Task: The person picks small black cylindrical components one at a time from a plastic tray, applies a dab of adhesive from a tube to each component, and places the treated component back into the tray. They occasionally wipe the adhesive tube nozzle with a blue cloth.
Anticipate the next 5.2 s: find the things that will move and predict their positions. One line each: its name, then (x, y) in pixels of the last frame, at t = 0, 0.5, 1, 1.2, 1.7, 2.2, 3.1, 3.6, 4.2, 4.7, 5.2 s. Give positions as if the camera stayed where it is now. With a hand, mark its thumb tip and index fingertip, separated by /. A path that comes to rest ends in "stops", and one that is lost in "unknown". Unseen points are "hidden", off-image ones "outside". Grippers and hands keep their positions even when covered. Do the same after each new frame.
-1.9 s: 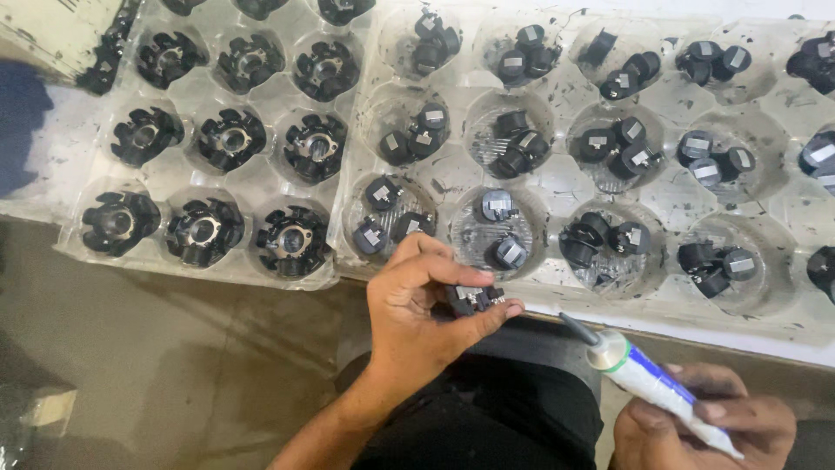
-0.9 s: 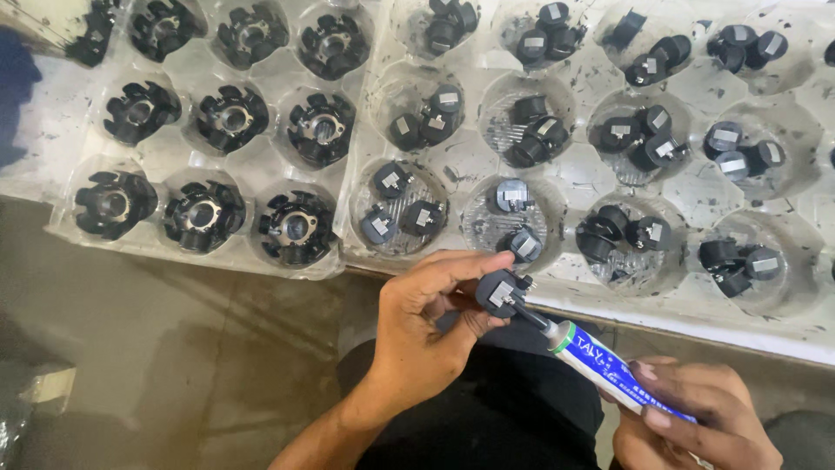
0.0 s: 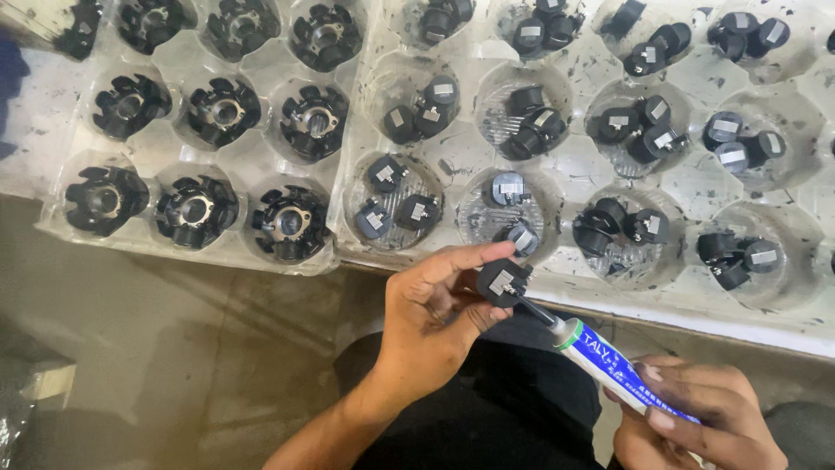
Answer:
blue and white adhesive tube: (608, 366) (623, 368) (622, 367) (617, 367) (695, 372) (685, 367) (612, 371) (598, 364) (594, 366) (597, 366) (613, 368)
small black cylindrical component: (501, 282) (524, 310) (515, 305) (514, 309) (479, 214) (477, 216) stops
small black cylindrical component: (521, 238) (521, 238) (521, 238) (521, 238) (521, 238) (521, 238) (473, 284) (486, 282) (490, 284) (495, 280) (504, 312)
left hand: (504, 307)/(506, 249) (521, 328)/(529, 279) (500, 321)/(522, 277) (496, 317)/(523, 281) (481, 239)/(480, 194) (494, 231)/(498, 203) (493, 301)/(474, 256) (487, 300)/(490, 252) (493, 310)/(497, 253) (505, 308)/(498, 248) (498, 334)/(514, 286)
right hand: (648, 414)/(655, 400) (638, 399)/(676, 389) (636, 411)/(673, 402) (644, 404)/(672, 387) (693, 371)/(722, 399) (691, 377)/(714, 396) (628, 412)/(658, 398) (611, 404)/(634, 390) (623, 412)/(628, 398) (625, 414)/(637, 401) (648, 408)/(653, 389)

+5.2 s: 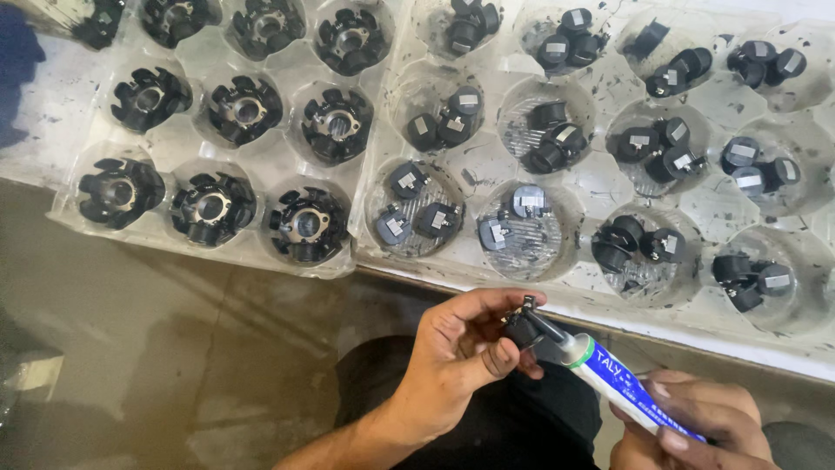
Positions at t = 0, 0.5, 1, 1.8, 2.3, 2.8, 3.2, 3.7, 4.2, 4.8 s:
blue and white adhesive tube: (622, 385) (618, 387) (696, 388) (689, 359) (621, 366) (609, 371) (605, 370) (605, 370) (607, 373) (631, 378)
small black cylindrical component: (524, 326) (522, 327) (535, 259) stops
small black cylindrical component: (421, 131) (421, 131) (421, 131) (415, 120) (494, 279) (499, 290) (503, 293) (502, 289) (504, 292) (522, 309)
left hand: (518, 347)/(533, 300) (498, 341)/(525, 302) (517, 281)/(538, 241) (419, 135)/(414, 105) (524, 308)/(502, 241) (499, 307)/(497, 259) (505, 318)/(508, 259) (505, 315)/(506, 257) (515, 315)/(508, 259) (521, 331)/(523, 276)
right hand: (657, 426)/(662, 408) (647, 438)/(657, 426) (692, 412)/(713, 428) (705, 368)/(749, 370) (643, 416)/(659, 397) (629, 399)/(675, 394) (650, 415)/(656, 406) (647, 419)/(640, 406) (642, 422)/(650, 404) (638, 423)/(687, 415)

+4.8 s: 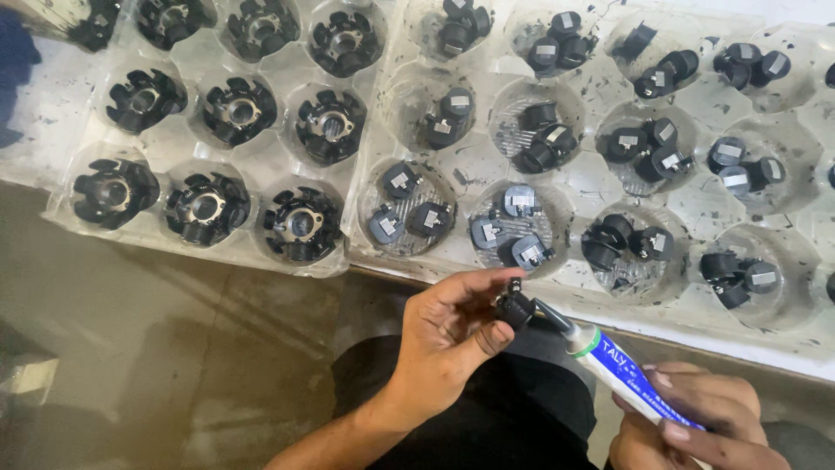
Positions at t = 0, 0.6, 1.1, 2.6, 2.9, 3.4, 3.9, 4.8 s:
blue and white adhesive tube: (624, 376) (607, 364) (597, 370) (588, 377) (595, 375) (600, 371) (590, 368) (593, 374)
small black cylindrical component: (515, 307) (511, 310) (497, 312) hidden hidden (405, 86) stops
small black cylindrical component: (441, 131) (441, 131) (441, 131) hidden (424, 108) (472, 285) (489, 287) (491, 288)
left hand: (515, 329)/(516, 276) (502, 328)/(515, 287) (469, 320)/(514, 293) (460, 123)/(420, 98) (442, 133)/(416, 77) (487, 308)/(479, 245) (490, 306)/(494, 253) (498, 314)/(499, 256)
right hand: (631, 420)/(678, 411) (606, 378)/(660, 403) (619, 383)/(660, 402) (592, 385)/(641, 408) (608, 384)/(661, 399) (611, 412)/(645, 395) (613, 424)/(629, 405) (604, 422)/(623, 410)

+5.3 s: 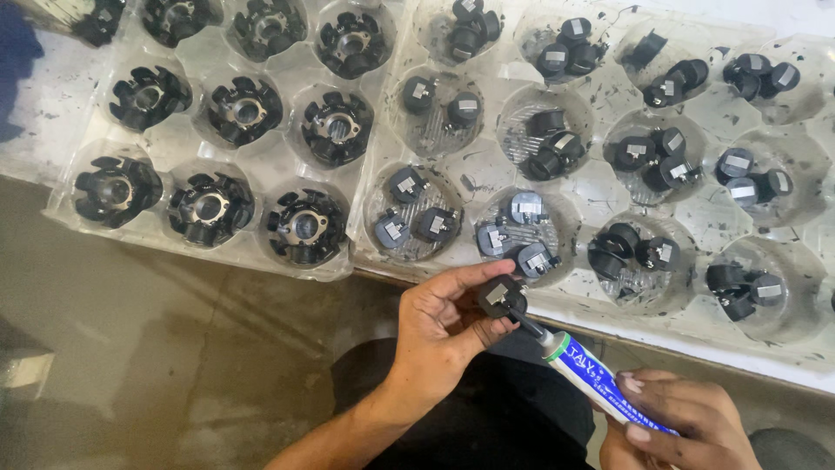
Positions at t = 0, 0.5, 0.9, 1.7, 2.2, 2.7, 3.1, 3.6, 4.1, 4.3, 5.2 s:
blue and white adhesive tube: (598, 381) (619, 379) (613, 385) (641, 378) (630, 369) (632, 365) (632, 363) (641, 369) (599, 380) (595, 378) (600, 386)
small black cylindrical component: (500, 296) (513, 315) (519, 326) (511, 310) (413, 124) (415, 127) (418, 130) stops
small black cylindrical component: (465, 108) (465, 108) (465, 108) (465, 108) (465, 108) (465, 108) (469, 141) (475, 189) (484, 292) (490, 295) (497, 298)
left hand: (513, 323)/(509, 265) (505, 336)/(519, 287) (505, 347)/(522, 299) (509, 332)/(517, 279) (435, 143)/(396, 116) (462, 115)/(451, 89) (454, 99)/(461, 87) (480, 220)/(454, 182) (491, 305)/(480, 268) (493, 307)/(492, 263) (500, 323)/(503, 266)
right hand: (619, 434)/(628, 420) (625, 418)/(668, 408) (621, 431)/(646, 423) (662, 408)/(725, 412) (633, 405)/(684, 405) (627, 385)/(681, 401) (633, 373)/(681, 396) (631, 383)/(696, 397) (612, 428)/(650, 418) (607, 421)/(633, 424) (630, 448)/(627, 434)

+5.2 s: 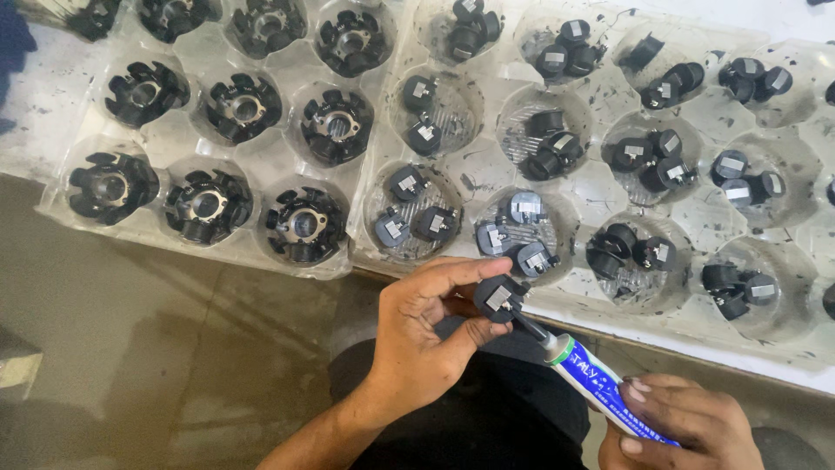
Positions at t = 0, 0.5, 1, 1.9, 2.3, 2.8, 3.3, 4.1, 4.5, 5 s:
blue and white adhesive tube: (598, 385) (599, 384) (612, 383) (621, 373) (607, 368) (622, 361) (611, 360) (631, 373) (598, 368) (595, 370)
small black cylindrical component: (498, 298) (495, 296) (519, 324) (497, 276) (453, 101) (457, 116) stops
small black cylindrical component: (544, 124) (544, 124) (544, 124) (544, 124) (544, 124) (544, 124) (523, 173) (486, 257) (499, 284) (496, 286)
left hand: (501, 323)/(505, 266) (505, 323)/(501, 264) (512, 343)/(528, 293) (499, 307)/(498, 248) (449, 117)/(450, 78) (459, 117)/(481, 89) (546, 117)/(576, 110) (514, 286)/(489, 207) (516, 305)/(510, 256) (498, 303)/(502, 253)
right hand: (627, 446)/(624, 432) (629, 439)/(640, 428) (634, 451)/(637, 438) (624, 392)/(673, 411) (608, 390)/(647, 421) (625, 378)/(658, 402) (610, 373)/(651, 405) (630, 386)/(684, 402) (600, 382)/(646, 409) (597, 385)/(638, 418)

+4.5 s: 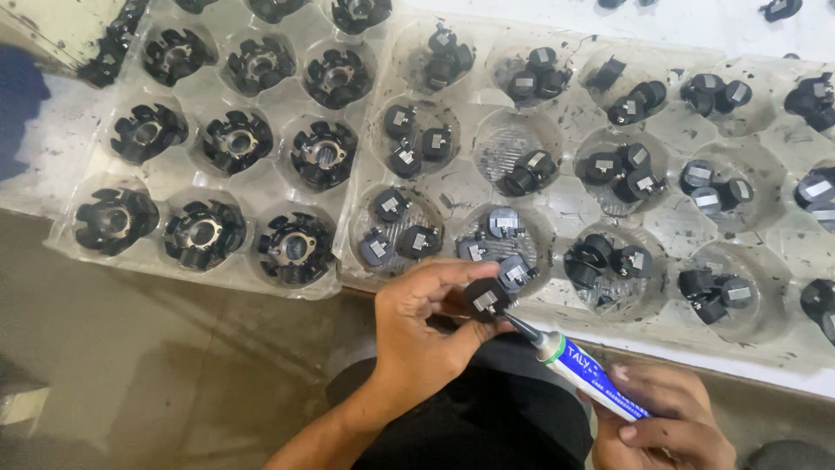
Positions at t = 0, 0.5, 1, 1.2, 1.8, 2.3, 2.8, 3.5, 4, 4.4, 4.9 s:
blue and white adhesive tube: (588, 379) (586, 381) (583, 381) (584, 382) (583, 384) (580, 382) (619, 384) (597, 392) (657, 394) (621, 387) (657, 391)
small black cylindrical component: (485, 299) (482, 300) (488, 310) (487, 310) (483, 306) (492, 308) (502, 327) (499, 329) (498, 280) (500, 119) hidden
left hand: (502, 318)/(493, 271) (485, 317)/(485, 269) (489, 332)/(495, 278) (490, 335)/(494, 280) (487, 333)/(488, 275) (500, 333)/(500, 281) (496, 346)/(504, 297) (483, 343)/(507, 306) (493, 307)/(496, 248) (491, 134)/(507, 103) (515, 177)/(516, 132)
right hand: (591, 392)/(636, 418) (588, 396)/(629, 427) (595, 404)/(629, 440) (594, 414)/(624, 441) (588, 399)/(631, 432) (587, 395)/(626, 427) (612, 412)/(644, 433) (616, 468)/(633, 460) (639, 389)/(701, 418) (626, 391)/(669, 441) (662, 401)/(702, 445)

